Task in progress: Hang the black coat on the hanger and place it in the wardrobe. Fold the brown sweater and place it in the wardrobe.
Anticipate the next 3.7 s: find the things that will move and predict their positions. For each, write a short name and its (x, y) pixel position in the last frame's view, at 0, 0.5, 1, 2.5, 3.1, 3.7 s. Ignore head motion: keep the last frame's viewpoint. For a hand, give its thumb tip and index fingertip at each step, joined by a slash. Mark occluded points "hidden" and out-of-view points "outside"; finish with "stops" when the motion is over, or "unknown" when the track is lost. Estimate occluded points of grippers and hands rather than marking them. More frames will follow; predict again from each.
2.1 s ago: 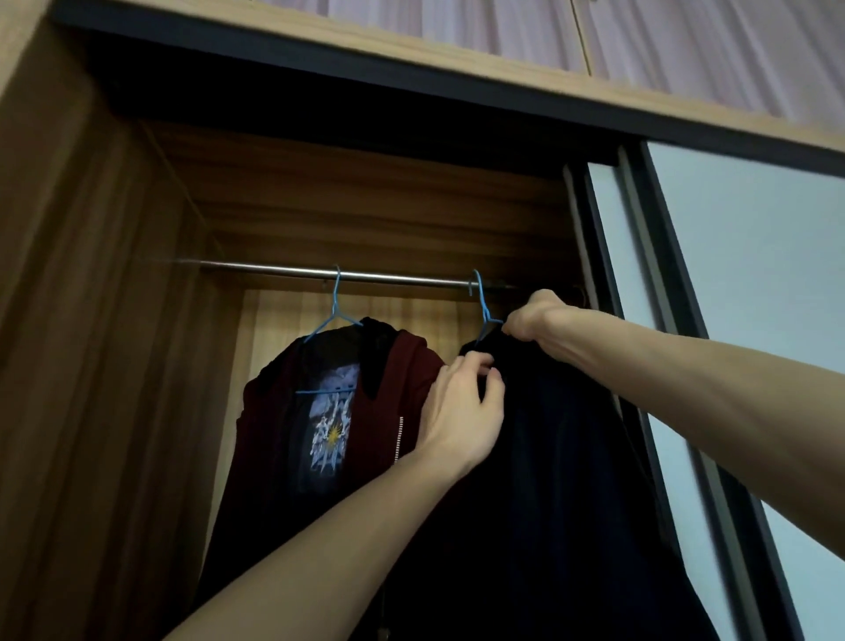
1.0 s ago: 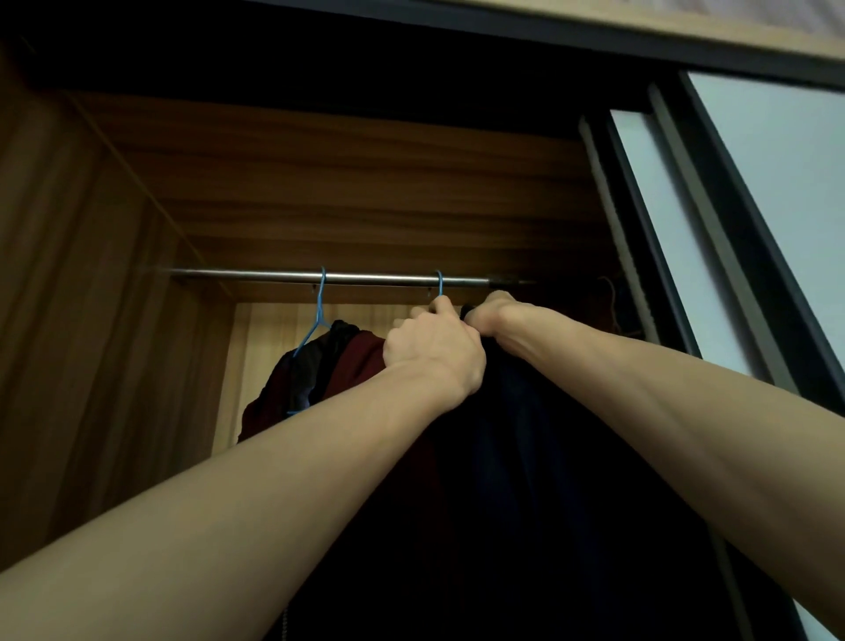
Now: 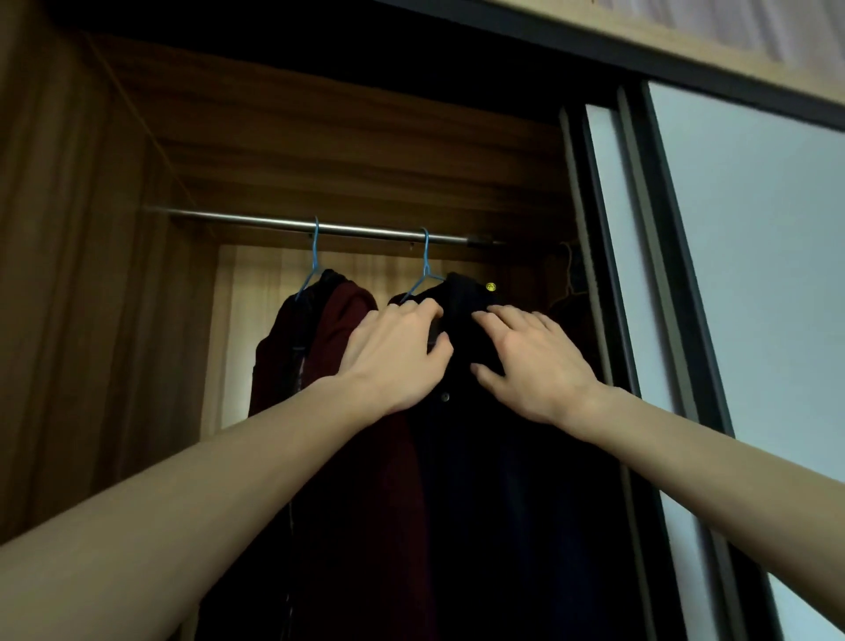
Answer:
left hand: (445, 328)/(440, 307) (462, 510)/(455, 443) outside unknown
right hand: (469, 363)/(475, 307) (546, 527)/(567, 414) outside unknown

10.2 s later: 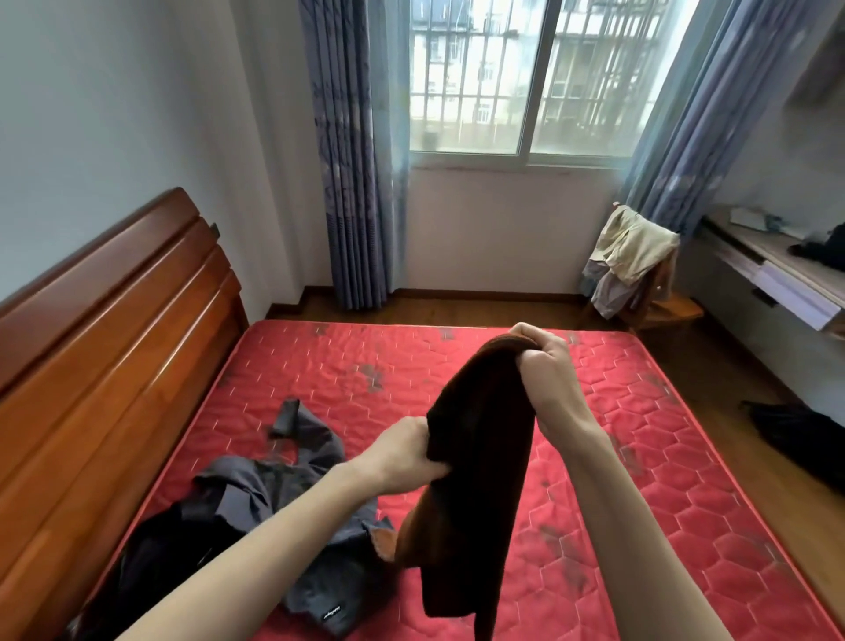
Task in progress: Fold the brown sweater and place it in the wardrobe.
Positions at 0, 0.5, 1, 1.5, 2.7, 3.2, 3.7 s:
brown sweater with gray collar: (473, 482) (508, 476) (614, 513) (668, 500) (661, 481) (612, 425) (645, 488)
left hand: (444, 465)/(439, 461) (450, 396)/(454, 406) (559, 374)/(570, 376) (570, 422)/(585, 404) (525, 372)/(534, 379) (532, 356)/(516, 343) (527, 451)/(492, 477)
right hand: (522, 375)/(505, 363) (640, 410)/(634, 410) (692, 412)/(688, 433) (704, 400)/(722, 402) (734, 429)/(736, 391) (730, 337)/(731, 339) (755, 453)/(758, 471)

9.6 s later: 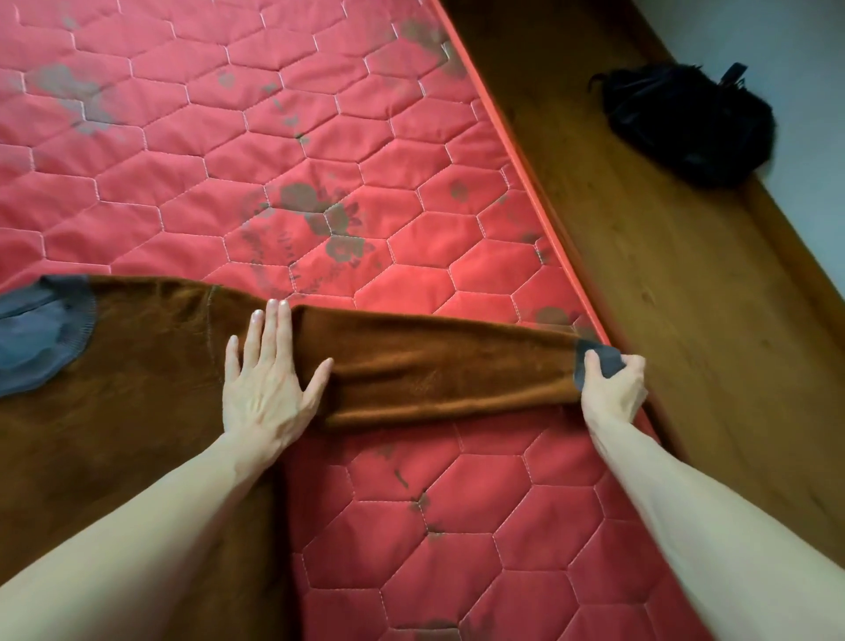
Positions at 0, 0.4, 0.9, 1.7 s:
brown sweater with gray collar: (99, 482) (64, 498) outside outside
left hand: (323, 358)/(278, 307) (325, 377)/(276, 326) (123, 342)/(196, 366) outside
right hand: (593, 355)/(612, 362) (590, 337)/(592, 352) (122, 365)/(148, 362) (107, 391)/(134, 352)

